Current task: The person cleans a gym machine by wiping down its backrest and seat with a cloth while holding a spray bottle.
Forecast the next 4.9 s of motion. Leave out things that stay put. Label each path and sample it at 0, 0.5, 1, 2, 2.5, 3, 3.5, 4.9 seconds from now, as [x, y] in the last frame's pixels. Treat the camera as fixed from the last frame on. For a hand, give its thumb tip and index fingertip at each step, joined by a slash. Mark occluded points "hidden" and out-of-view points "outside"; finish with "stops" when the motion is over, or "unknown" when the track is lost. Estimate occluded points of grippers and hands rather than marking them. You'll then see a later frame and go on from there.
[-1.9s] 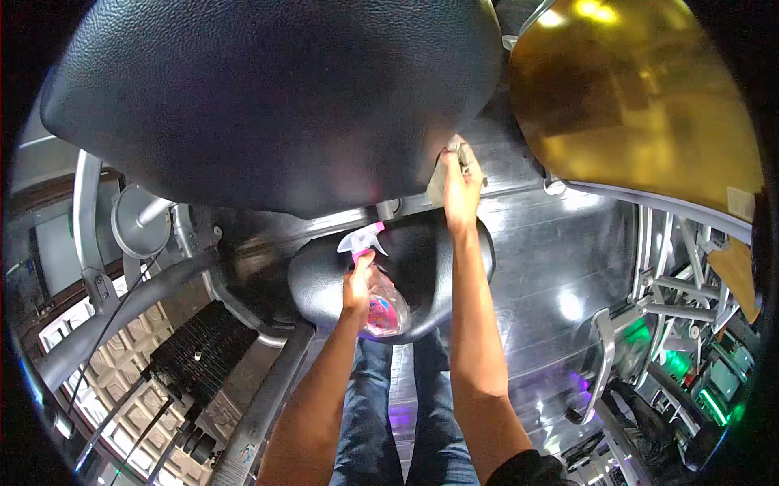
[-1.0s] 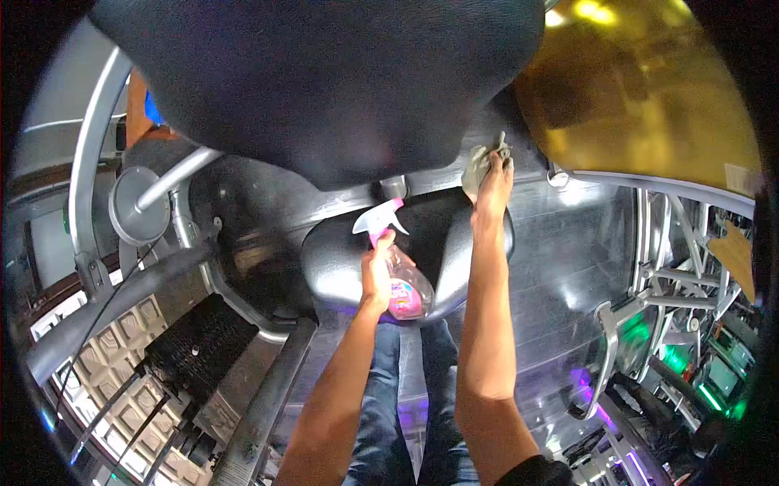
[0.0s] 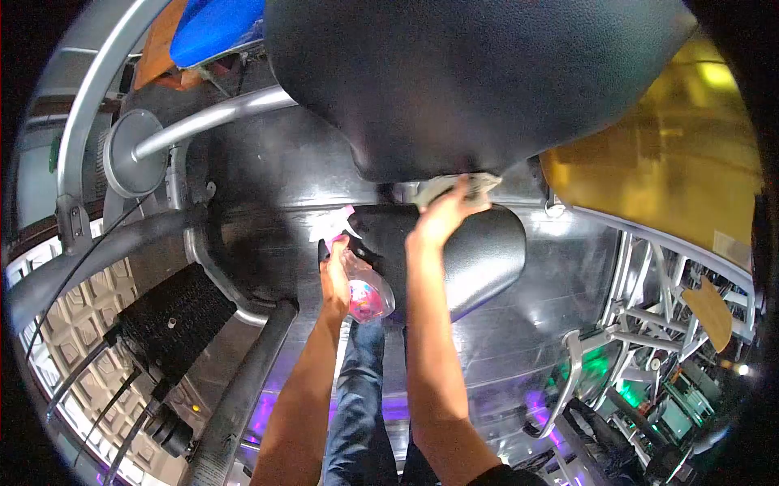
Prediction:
pink spray bottle: [363, 282] [361, 281] [356, 281] [361, 280] [360, 280] [362, 284] [352, 281] [384, 294]
beige cleaning cloth: [453, 188] [448, 197] [371, 195] [299, 166] [323, 181] [340, 192] [359, 189] [469, 196]
left hand: [340, 234]/[357, 254] [341, 232]/[357, 252] [333, 235]/[352, 247] [336, 235]/[355, 250] [340, 234]/[358, 255] [334, 245]/[352, 258] [325, 251]/[344, 257] [392, 271]/[390, 253]
right hand: [464, 173]/[474, 180] [461, 184]/[468, 187] [380, 193]/[385, 190] [320, 183]/[309, 168] [340, 188]/[338, 179] [349, 179]/[331, 177] [382, 178]/[378, 160] [484, 185]/[482, 178]

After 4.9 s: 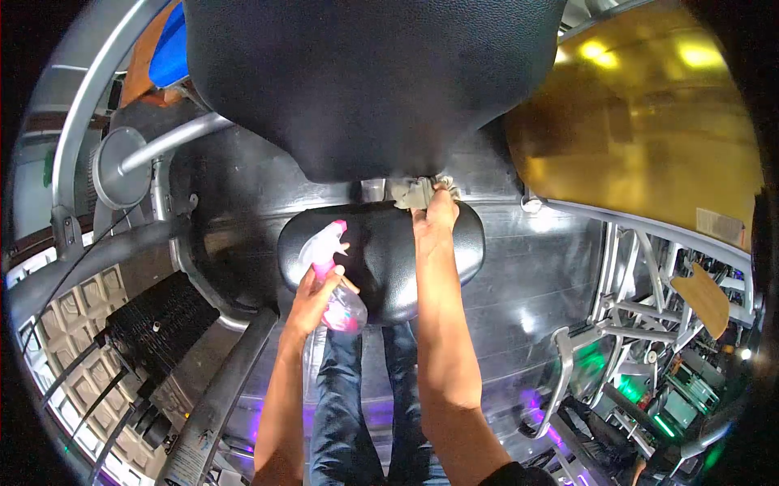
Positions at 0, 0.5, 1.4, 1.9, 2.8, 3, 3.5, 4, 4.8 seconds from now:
pink spray bottle: [335, 289] [362, 287] [406, 284] [394, 304] stops
beige cleaning cloth: [421, 192] [461, 159] [505, 270] [449, 204] [432, 192] [423, 191] [446, 213] [426, 210] [434, 214]
left hand: [339, 267]/[341, 251] [378, 279]/[383, 263] [428, 234]/[415, 253] [388, 243]/[397, 253] [385, 231]/[388, 245] [383, 233]/[386, 248] [385, 232]/[387, 248] [385, 232]/[386, 247] [389, 240]/[403, 267]
right hand: [435, 179]/[433, 173] [470, 132]/[463, 132] [519, 266]/[514, 266] [446, 214]/[455, 201] [429, 201]/[429, 184] [425, 201]/[428, 186] [460, 233]/[445, 214] [436, 227]/[426, 209] [439, 231]/[431, 214]

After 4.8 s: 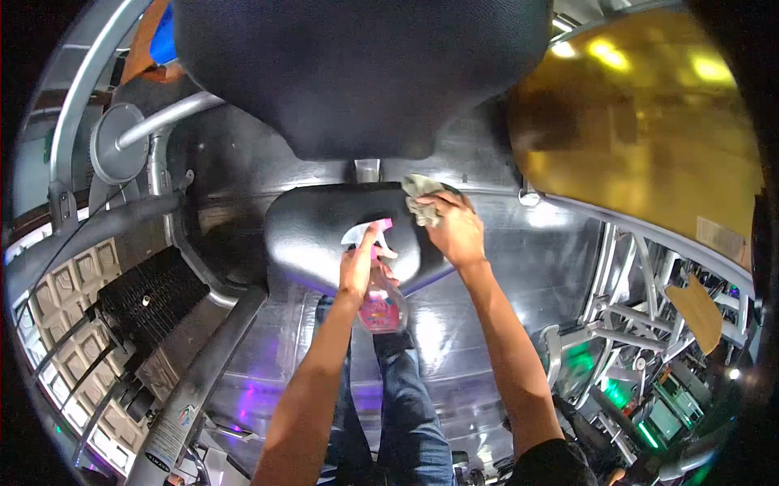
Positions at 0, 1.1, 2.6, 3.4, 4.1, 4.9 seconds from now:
pink spray bottle: [379, 287] [304, 279] [299, 282] [297, 284] stops
beige cleaning cloth: [424, 198] [365, 176] [313, 196] [295, 186] [277, 200] [276, 196]
left hand: [375, 221]/[389, 250] [280, 212]/[308, 231] [281, 216]/[307, 244] [283, 219]/[306, 243] [288, 227]/[309, 250] [293, 229]/[309, 249]
right hand: [427, 216]/[421, 197] [362, 183]/[380, 177] [317, 212]/[308, 195] [292, 194]/[302, 180] [277, 214]/[275, 199] [277, 201]/[275, 187]

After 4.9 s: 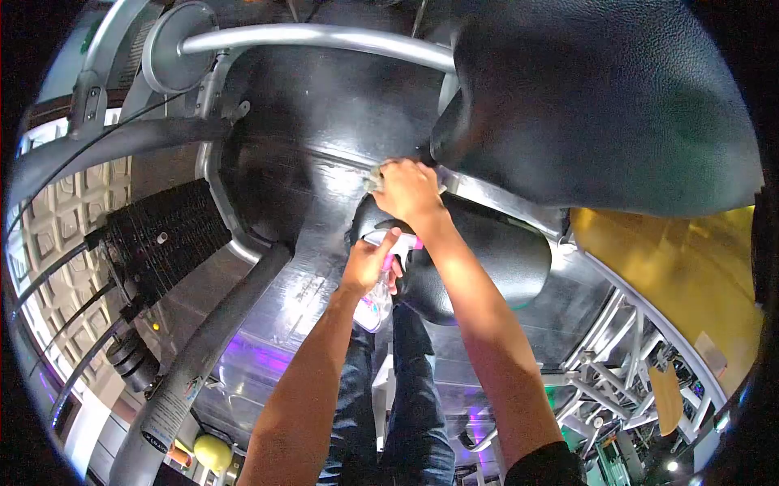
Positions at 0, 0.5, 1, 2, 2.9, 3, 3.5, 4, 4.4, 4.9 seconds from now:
pink spray bottle: [377, 289] [373, 294] [367, 301] [361, 300] [401, 294] [397, 291] [405, 290] [409, 288] [409, 291] [403, 292]
beige cleaning cloth: [380, 180] [345, 221] [377, 201] [386, 204] [435, 215] [439, 205] [443, 241] [452, 244] [483, 234] [509, 244]
left hand: [396, 226]/[400, 250] [392, 237]/[395, 251] [382, 252]/[395, 261] [397, 297]/[390, 288] [458, 296]/[438, 303] [445, 292]/[420, 297] [445, 292]/[424, 297] [449, 295]/[428, 299] [449, 292]/[423, 297] [446, 290]/[419, 295]
right hand: [380, 186]/[380, 169] [352, 230]/[347, 217] [393, 219]/[380, 206] [381, 226]/[367, 211] [449, 233]/[444, 218] [450, 227]/[447, 207] [454, 263]/[445, 241] [459, 262]/[453, 247] [487, 247]/[489, 235] [514, 256]/[517, 242]

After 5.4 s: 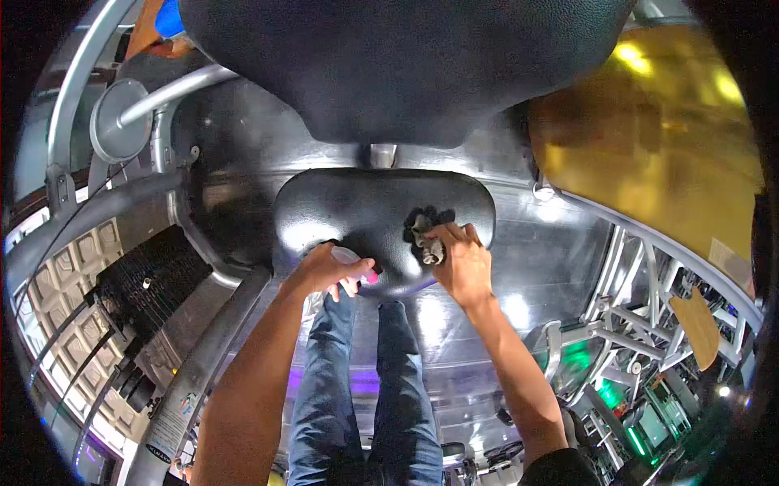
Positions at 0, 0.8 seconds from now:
pink spray bottle: [335, 277] [348, 294]
beige cleaning cloth: [427, 239] [461, 235]
left hand: [372, 262]/[362, 274] [380, 242]/[387, 261]
right hand: [436, 254]/[433, 234] [463, 239]/[460, 222]

